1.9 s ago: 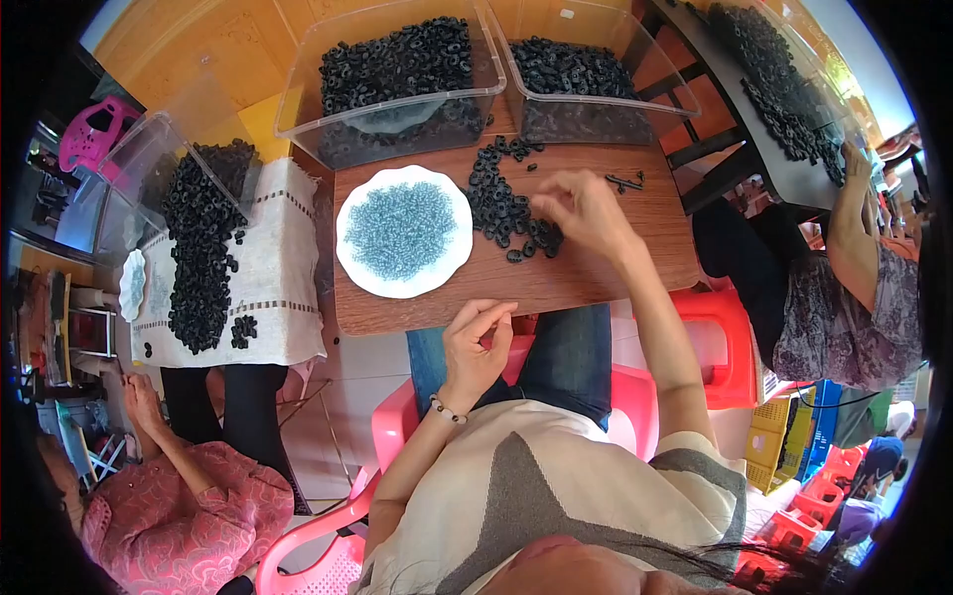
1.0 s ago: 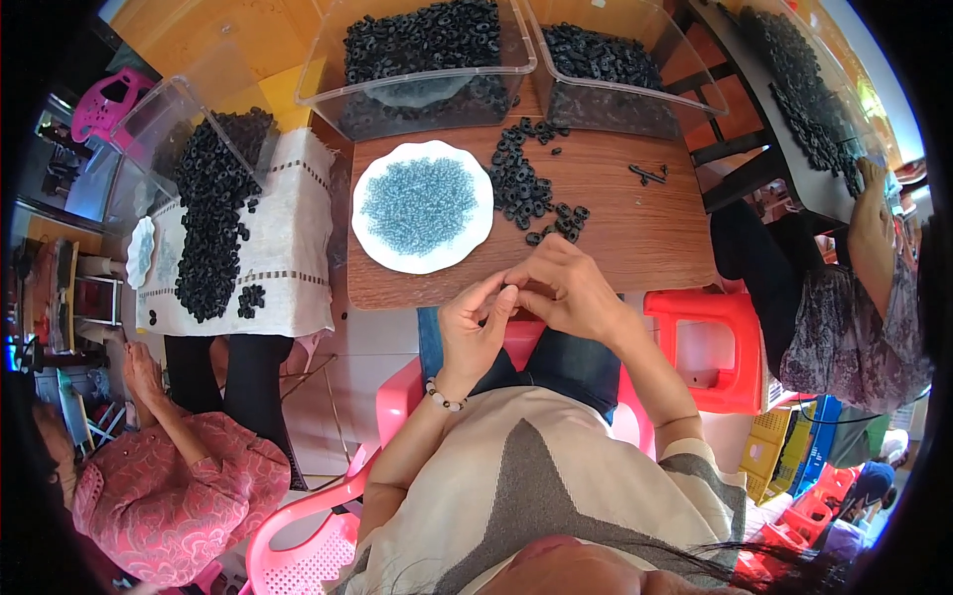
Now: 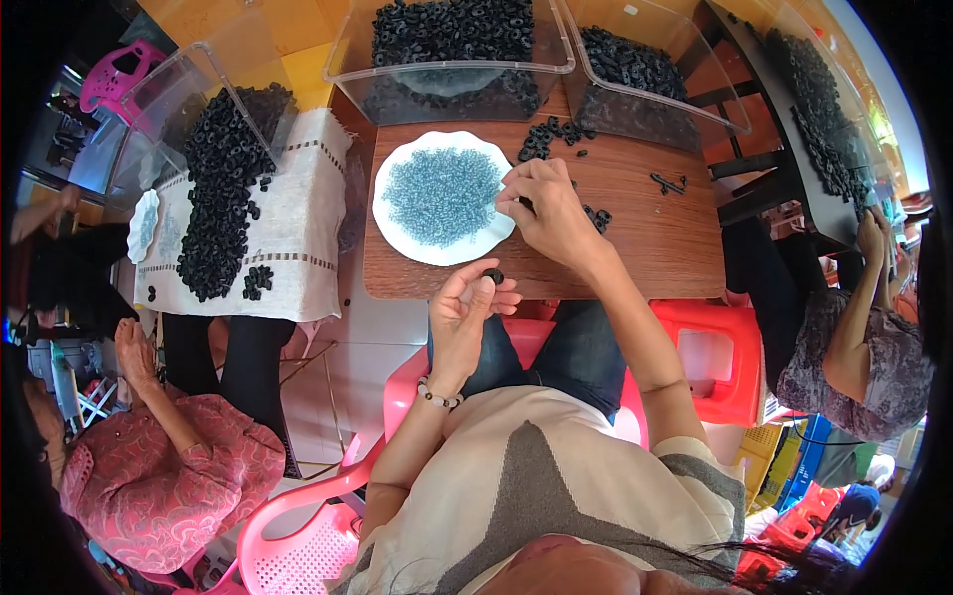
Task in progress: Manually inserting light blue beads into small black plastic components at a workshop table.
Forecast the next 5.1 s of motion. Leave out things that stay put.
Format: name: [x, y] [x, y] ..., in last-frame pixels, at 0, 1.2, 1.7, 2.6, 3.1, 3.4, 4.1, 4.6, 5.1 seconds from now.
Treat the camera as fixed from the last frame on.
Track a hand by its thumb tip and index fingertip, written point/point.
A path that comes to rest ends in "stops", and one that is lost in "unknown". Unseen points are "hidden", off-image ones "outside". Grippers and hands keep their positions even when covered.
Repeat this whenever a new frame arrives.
small black plastic ring: [494, 277] hidden [525, 290] [537, 297] [540, 302] [541, 306] [544, 316] [543, 308] [563, 329]
small black plastic ring: hidden hidden hidden [577, 235] [561, 293] [552, 302] [549, 315] [552, 304] [567, 328]
left hand: [487, 277]/[496, 260] [532, 299]/[545, 291] [525, 297]/[537, 281] [539, 307]/[545, 285] [546, 315]/[543, 287] [545, 315]/[544, 289] [538, 321]/[544, 303] [543, 318]/[543, 295] [561, 339]/[568, 312]
right hand: [507, 206]/[508, 199] [544, 293]/[543, 288] [592, 174]/[589, 168] [582, 234]/[572, 225] [569, 291]/[562, 283] [565, 302]/[557, 291] [556, 319]/[555, 312] [575, 297]/[558, 284] [585, 318]/[540, 319]

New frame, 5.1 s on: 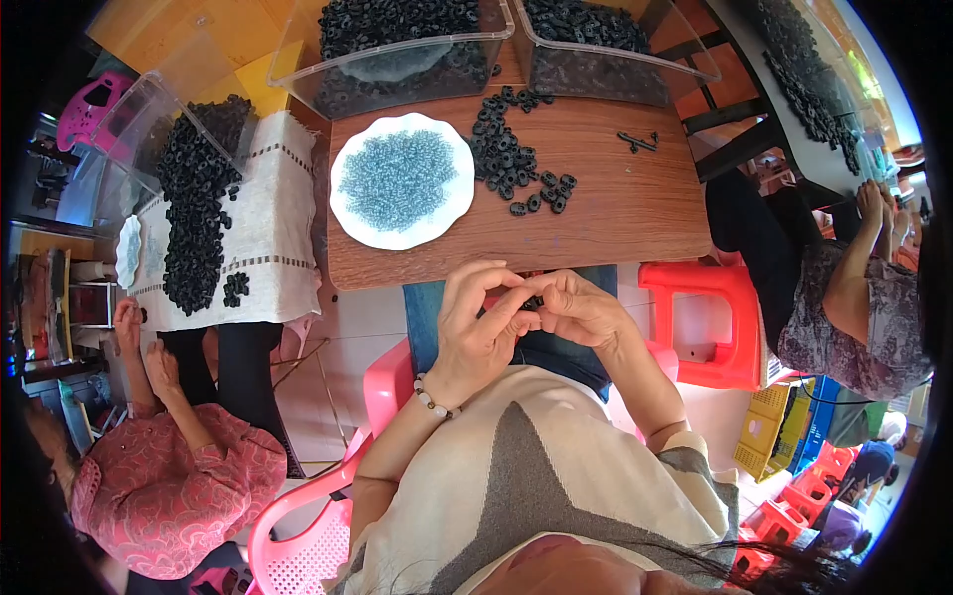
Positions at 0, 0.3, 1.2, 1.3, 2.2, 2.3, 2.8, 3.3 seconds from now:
left hand: [531, 313]/[533, 284] [536, 311]/[530, 285] [517, 287]/[507, 265] [516, 284]/[509, 269] [506, 280]/[501, 277] [506, 279]/[500, 277] [548, 159]/[543, 141] [555, 57]/[545, 55]
right hand: [553, 289]/[507, 294] [543, 286]/[503, 294] [566, 141]/[568, 145] [594, 59]/[593, 58] [585, 84]/[589, 69] [592, 85]/[595, 71] [567, 129]/[578, 112] [559, 133]/[572, 112]

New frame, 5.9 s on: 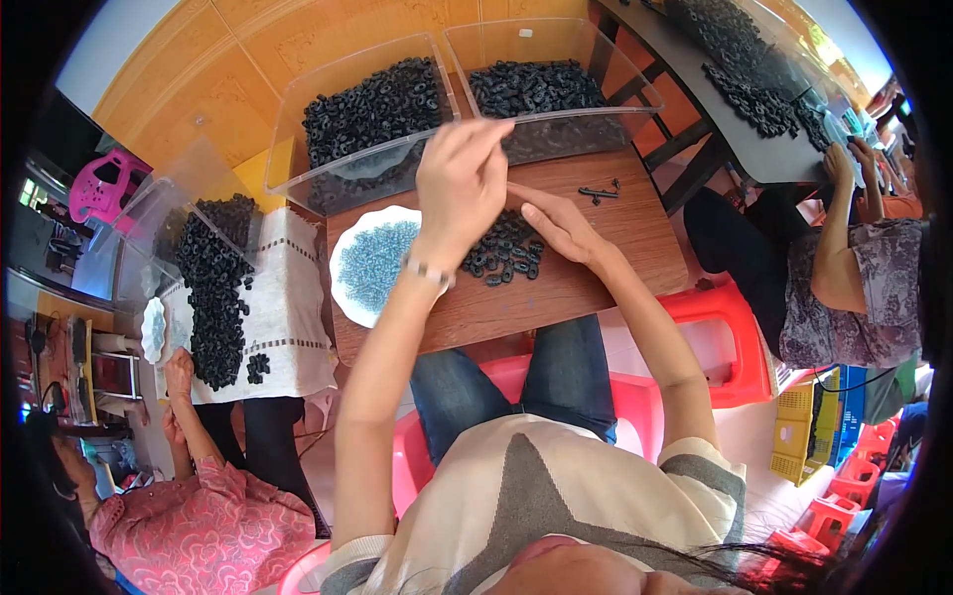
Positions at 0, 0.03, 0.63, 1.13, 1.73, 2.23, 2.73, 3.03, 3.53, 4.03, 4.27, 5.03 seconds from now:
small black plastic ring: hidden hidden hidden [483, 307] [471, 314] [480, 322] [470, 317] [465, 316] [480, 322] stops
light blue bead: hidden hidden hidden hidden hidden hidden [434, 264] [458, 304] [480, 318] hidden hidden hidden
left hand: [496, 144]/[508, 122] [489, 165]/[502, 143] [496, 325]/[495, 320] [481, 323]/[467, 295] [479, 324]/[467, 300] [491, 331]/[474, 310] [483, 327]/[464, 306] [474, 322]/[459, 302] [482, 328]/[475, 309] [493, 330]/[483, 310] stops
right hand: [521, 209]/[503, 192] [526, 208]/[514, 194] [497, 241]/[499, 226] [490, 303]/[483, 309] [480, 305]/[475, 311] [442, 271]/[439, 265] [445, 265]/[442, 260] [470, 304]/[470, 295] [491, 321]/[492, 315] [510, 265]/[514, 258] [511, 232]/[510, 224] [498, 254]/[490, 250]

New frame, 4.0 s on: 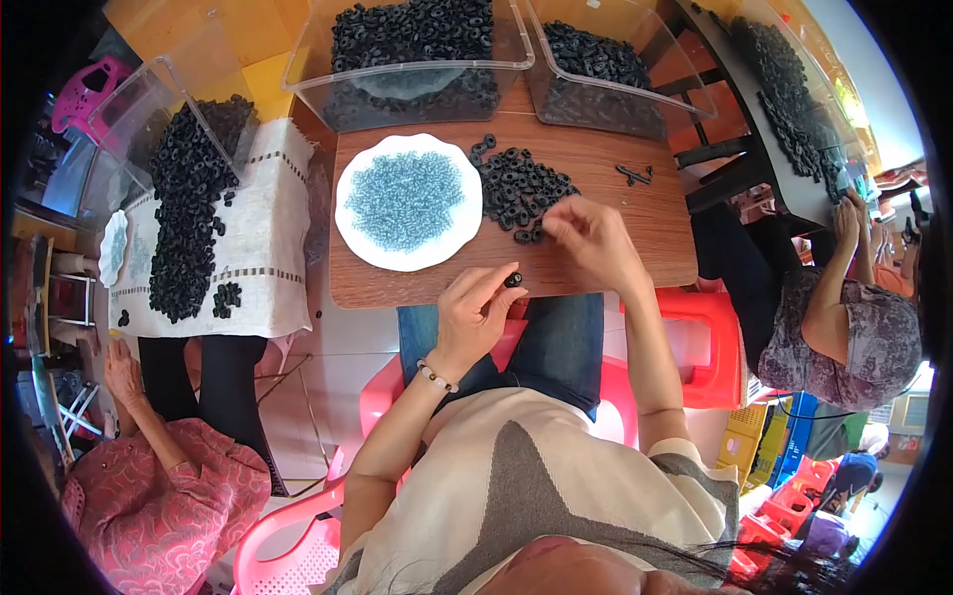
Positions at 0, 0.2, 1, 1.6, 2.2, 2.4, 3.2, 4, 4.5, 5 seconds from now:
small black plastic ring: [514, 278] [513, 278] [512, 276] [511, 277] [515, 282] [518, 285] [520, 286] [523, 287] [528, 297] [530, 300]
small black plastic ring: hidden hidden hidden [524, 276] [522, 282] [524, 286] [526, 286] [534, 289] [534, 299] [534, 302]
left hand: [519, 290]/[515, 266] [519, 288]/[513, 263] [517, 288]/[512, 264] [513, 286]/[511, 260] [514, 290]/[517, 267] [512, 292]/[518, 271] [517, 294]/[521, 275] [519, 297]/[527, 271] [515, 306]/[529, 283] [517, 307]/[528, 286]
right hand: [549, 225]/[552, 220] [550, 192]/[550, 184] [541, 210]/[530, 205] [533, 275]/[522, 267] [535, 283]/[531, 272] [536, 287]/[533, 278] [537, 288]/[533, 281] [543, 290]/[539, 282] [542, 299]/[542, 296] [541, 302]/[543, 296]

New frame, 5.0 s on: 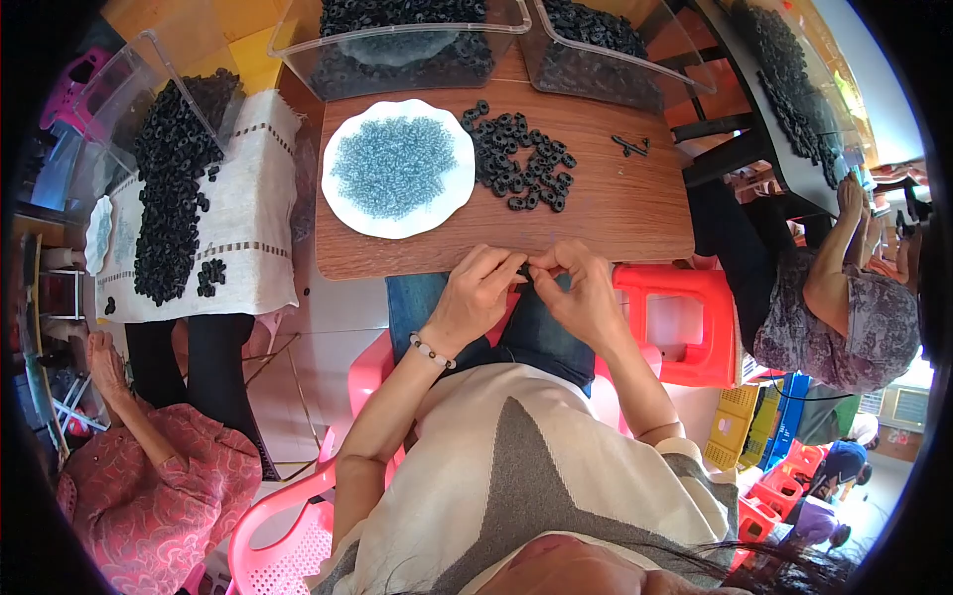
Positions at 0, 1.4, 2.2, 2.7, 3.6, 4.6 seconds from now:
small black plastic ring: [524, 269] [509, 252] [512, 252] [513, 253] stops
small black plastic ring: [529, 271] [524, 252] [523, 251] [527, 252] [524, 256] [523, 258]
left hand: [511, 277]/[523, 255] [513, 262]/[513, 237] [513, 262]/[513, 236] [513, 265]/[516, 237] [514, 268]/[518, 241] [514, 268]/[519, 246]
right hand: [536, 270]/[538, 264] [531, 249]/[529, 242] [533, 254]/[526, 243] stops

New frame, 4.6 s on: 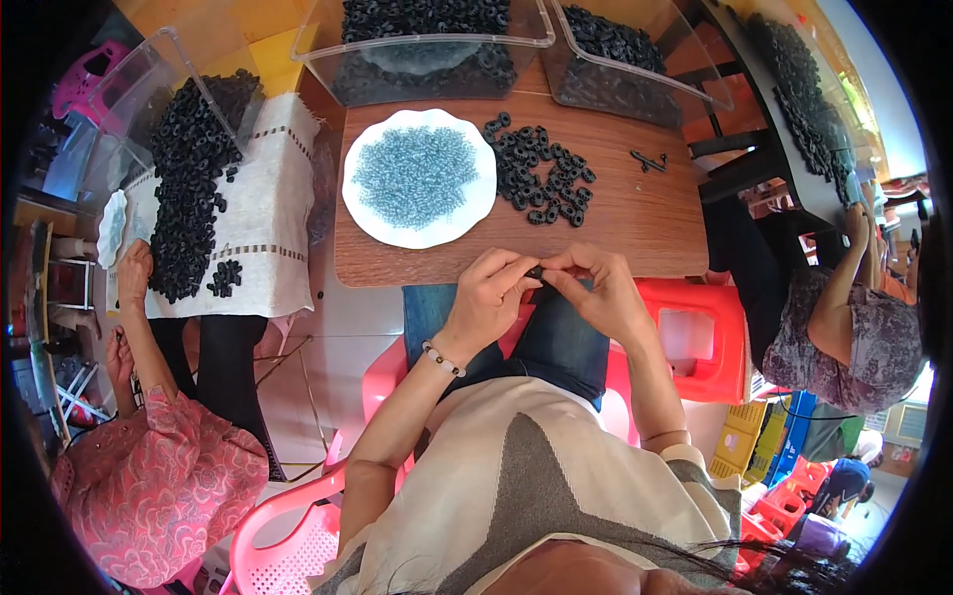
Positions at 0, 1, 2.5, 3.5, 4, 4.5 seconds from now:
left hand: [530, 281]/[536, 260] [529, 267]/[532, 242] [534, 278]/[529, 255] [532, 278]/[528, 256] [524, 275]/[523, 255] [520, 261]/[519, 245]
right hand: [551, 274]/[546, 264] [568, 231]/[516, 246] [562, 232]/[519, 257] [554, 247]/[526, 268] [538, 255]/[524, 264] [581, 185]/[583, 185]

